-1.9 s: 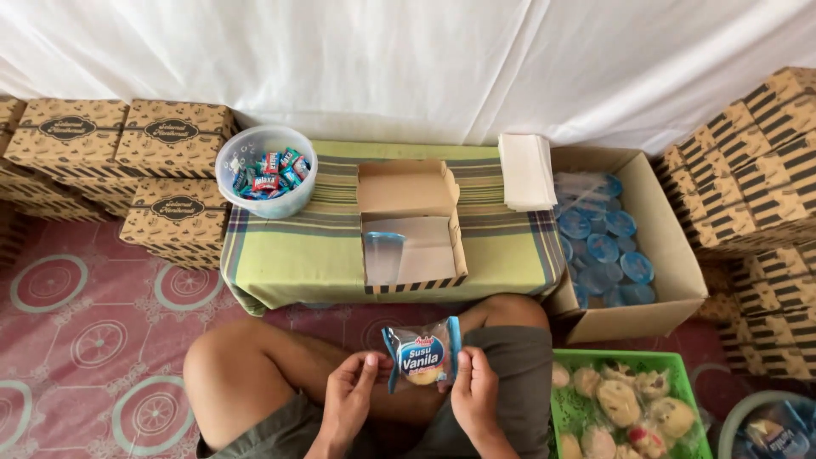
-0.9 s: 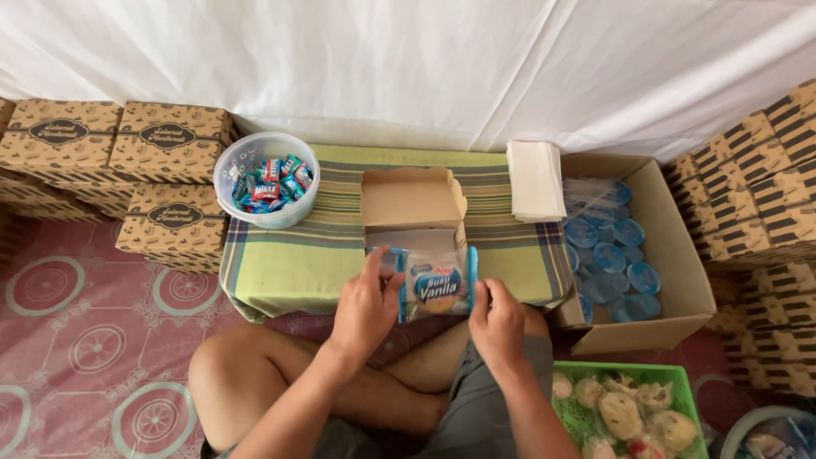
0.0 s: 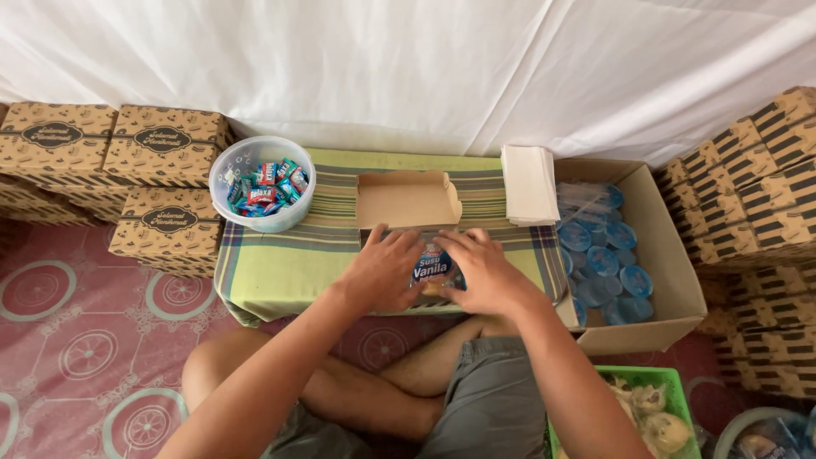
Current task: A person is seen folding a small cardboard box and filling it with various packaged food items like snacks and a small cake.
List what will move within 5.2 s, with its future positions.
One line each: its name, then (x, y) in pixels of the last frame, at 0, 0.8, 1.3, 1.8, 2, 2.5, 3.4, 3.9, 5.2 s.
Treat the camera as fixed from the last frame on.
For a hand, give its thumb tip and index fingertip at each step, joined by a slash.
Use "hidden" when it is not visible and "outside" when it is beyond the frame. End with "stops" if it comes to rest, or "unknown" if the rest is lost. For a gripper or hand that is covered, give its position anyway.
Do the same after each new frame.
blue Susu Vanila bun packet: (431, 269) (427, 277) (427, 277) (422, 277) (419, 280) (414, 281) (426, 277) (428, 278) (435, 276)
left hand: (419, 286)/(419, 247) (411, 297)/(407, 260) (403, 298)/(401, 264) (395, 293)/(389, 265) (391, 288)/(387, 266) (391, 290)/(384, 264) (424, 296)/(406, 254) (404, 297)/(398, 271) (438, 299)/(432, 269)
right hand: (439, 289)/(435, 243) (454, 289)/(439, 262) (460, 286)/(452, 273) (435, 296)/(426, 265) (430, 296)/(418, 273) (438, 297)/(415, 278) (438, 293)/(428, 269) (457, 291)/(450, 269) (465, 271)/(472, 249)

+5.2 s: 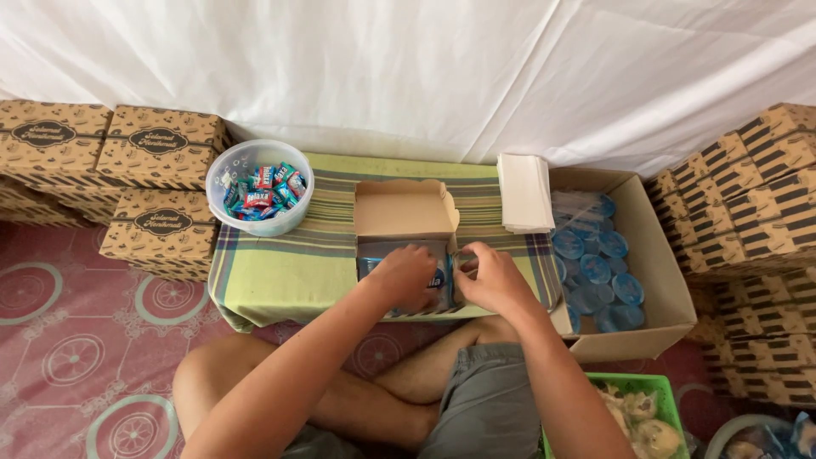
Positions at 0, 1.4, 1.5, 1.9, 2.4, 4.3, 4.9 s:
blue Susu Vanila bun packet: (431, 278) (428, 283) (428, 283) (462, 364) stops
left hand: (433, 301)/(427, 272) (411, 308)/(403, 273) (412, 308)/(402, 274) (416, 288)/(408, 252) (358, 336)/(331, 292) unknown
right hand: (461, 273)/(468, 252) (452, 297)/(452, 285) (447, 300)/(442, 273) (489, 299)/(498, 273) (510, 336)/(538, 308) outside outside/(585, 441)

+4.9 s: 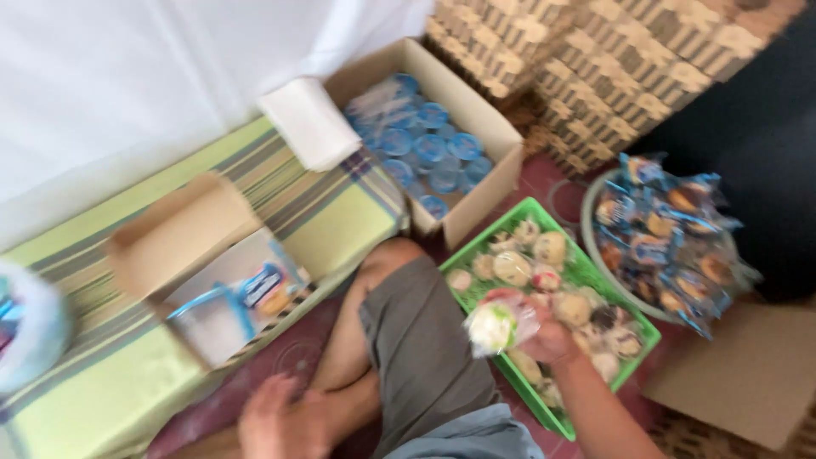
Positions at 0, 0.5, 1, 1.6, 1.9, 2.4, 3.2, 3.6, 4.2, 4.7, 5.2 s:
small white cake with green topping in clear wrap: (492, 326) (368, 358) (373, 366) (369, 365) (361, 369) (362, 363) (370, 347) (374, 340) (371, 349) (368, 358) (365, 361)
left hand: (318, 406)/(290, 384) (361, 382)/(350, 359) (354, 374)/(355, 363) (340, 369)/(343, 364) (329, 368)/(333, 363) (319, 365)/(325, 361) (361, 375)/(347, 360) (351, 372)/(352, 363) (356, 373)/(356, 368) (338, 368)/(342, 365) (329, 372)/(331, 372)
right hand: (525, 327)/(492, 294) (403, 337)/(385, 325) (388, 349)/(385, 348) (385, 346)/(383, 348) (382, 366)/(371, 347) (368, 376)/(364, 345) (376, 355)/(377, 327) (380, 347)/(381, 324) (379, 355)/(378, 329) (378, 356)/(370, 335) (376, 355)/(366, 337)

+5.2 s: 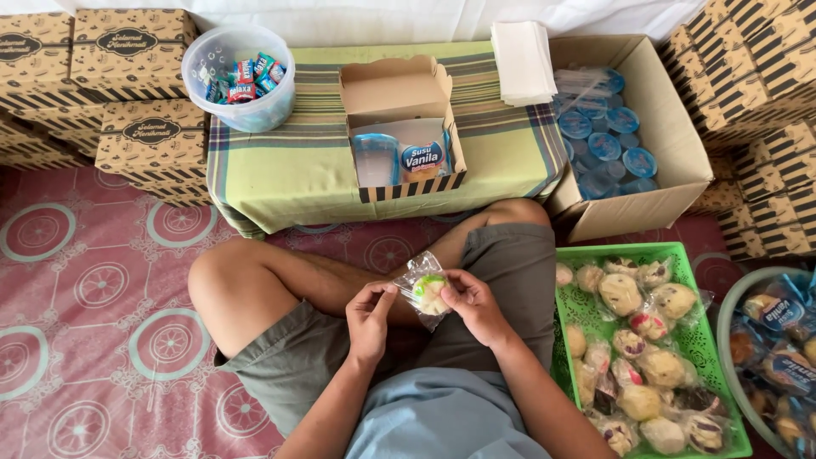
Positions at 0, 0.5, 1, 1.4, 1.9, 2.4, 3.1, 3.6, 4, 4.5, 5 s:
small white cake with green topping in clear wrap: (430, 292) (414, 295) (401, 287) (396, 285) (395, 285) (401, 287) (409, 293) (414, 299) (414, 299) (389, 281) (393, 284)
left hand: (396, 287)/(398, 289) (394, 294)/(410, 276) (402, 300)/(391, 273) (405, 296)/(386, 276) (408, 295)/(386, 277) (416, 301)/(389, 277) (422, 310)/(398, 274) (427, 317)/(409, 277) (424, 316)/(406, 276) (392, 287)/(377, 265) (392, 285)/(375, 270)
right hand: (442, 291)/(436, 273) (430, 310)/(430, 305) (419, 316)/(419, 314) (422, 311)/(421, 312) (419, 307)/(421, 307) (447, 288)/(441, 289) (435, 291)/(437, 295) (425, 295)/(429, 290) (453, 271)/(450, 273) (413, 301)/(415, 295) (440, 282)/(435, 284)

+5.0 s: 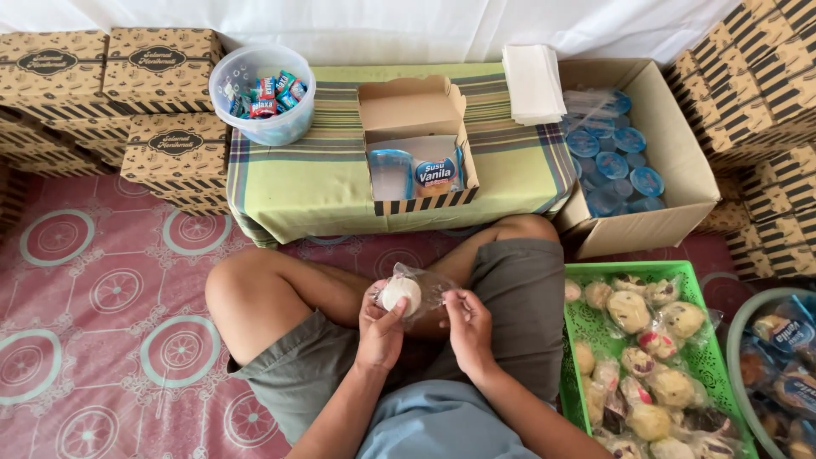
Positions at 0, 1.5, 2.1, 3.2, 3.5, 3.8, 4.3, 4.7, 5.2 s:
small white cake with green topping in clear wrap: (402, 296) (422, 304) (429, 318) (436, 302) (433, 307) (426, 314) (418, 314) (422, 307) (418, 320)
left hand: (402, 298)/(385, 282) (397, 295)/(403, 296) (405, 295)/(406, 295) (393, 319)/(395, 320) (402, 319)/(403, 318) (395, 320)/(401, 317) (375, 313)/(376, 312) (390, 317)/(391, 298) (379, 320)/(368, 299)
right hand: (449, 295)/(444, 297) (447, 289)/(445, 295) (450, 290)/(446, 299) (450, 289)/(451, 291) (444, 292)/(450, 296) (447, 309)/(450, 294) (453, 304)/(450, 298) (457, 296)/(452, 293) (468, 290)/(459, 288)

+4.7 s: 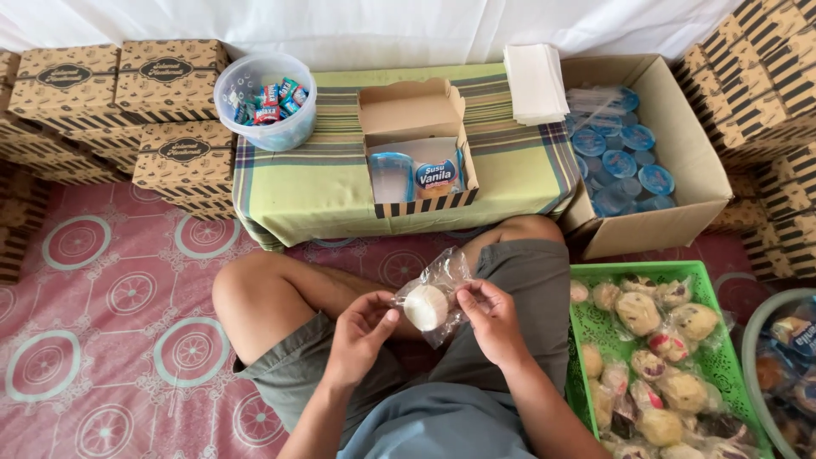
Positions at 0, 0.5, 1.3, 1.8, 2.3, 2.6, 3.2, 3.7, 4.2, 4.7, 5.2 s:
small white cake with green topping in clear wrap: (426, 307) (421, 320) (430, 321) (415, 310) (402, 303) (398, 303) (426, 317) (432, 317) (423, 325) (433, 324) (406, 321)
left hand: (394, 317)/(395, 298) (383, 321)/(372, 299) (425, 345)/(417, 304) (410, 333)/(408, 294) (395, 325)/(395, 288) (385, 320)/(391, 284) (396, 325)/(396, 291) (366, 296)/(364, 275) (377, 320)/(391, 301) (400, 326)/(406, 316) (375, 302)/(391, 275)
right hand: (460, 297)/(456, 294) (471, 290)/(462, 288) (467, 309)/(451, 272) (450, 313)/(447, 307) (452, 314)/(453, 309) (447, 318)/(444, 292) (463, 308)/(470, 297) (468, 307)/(476, 298) (466, 318)/(471, 305) (443, 335)/(440, 297) (428, 305)/(425, 296)

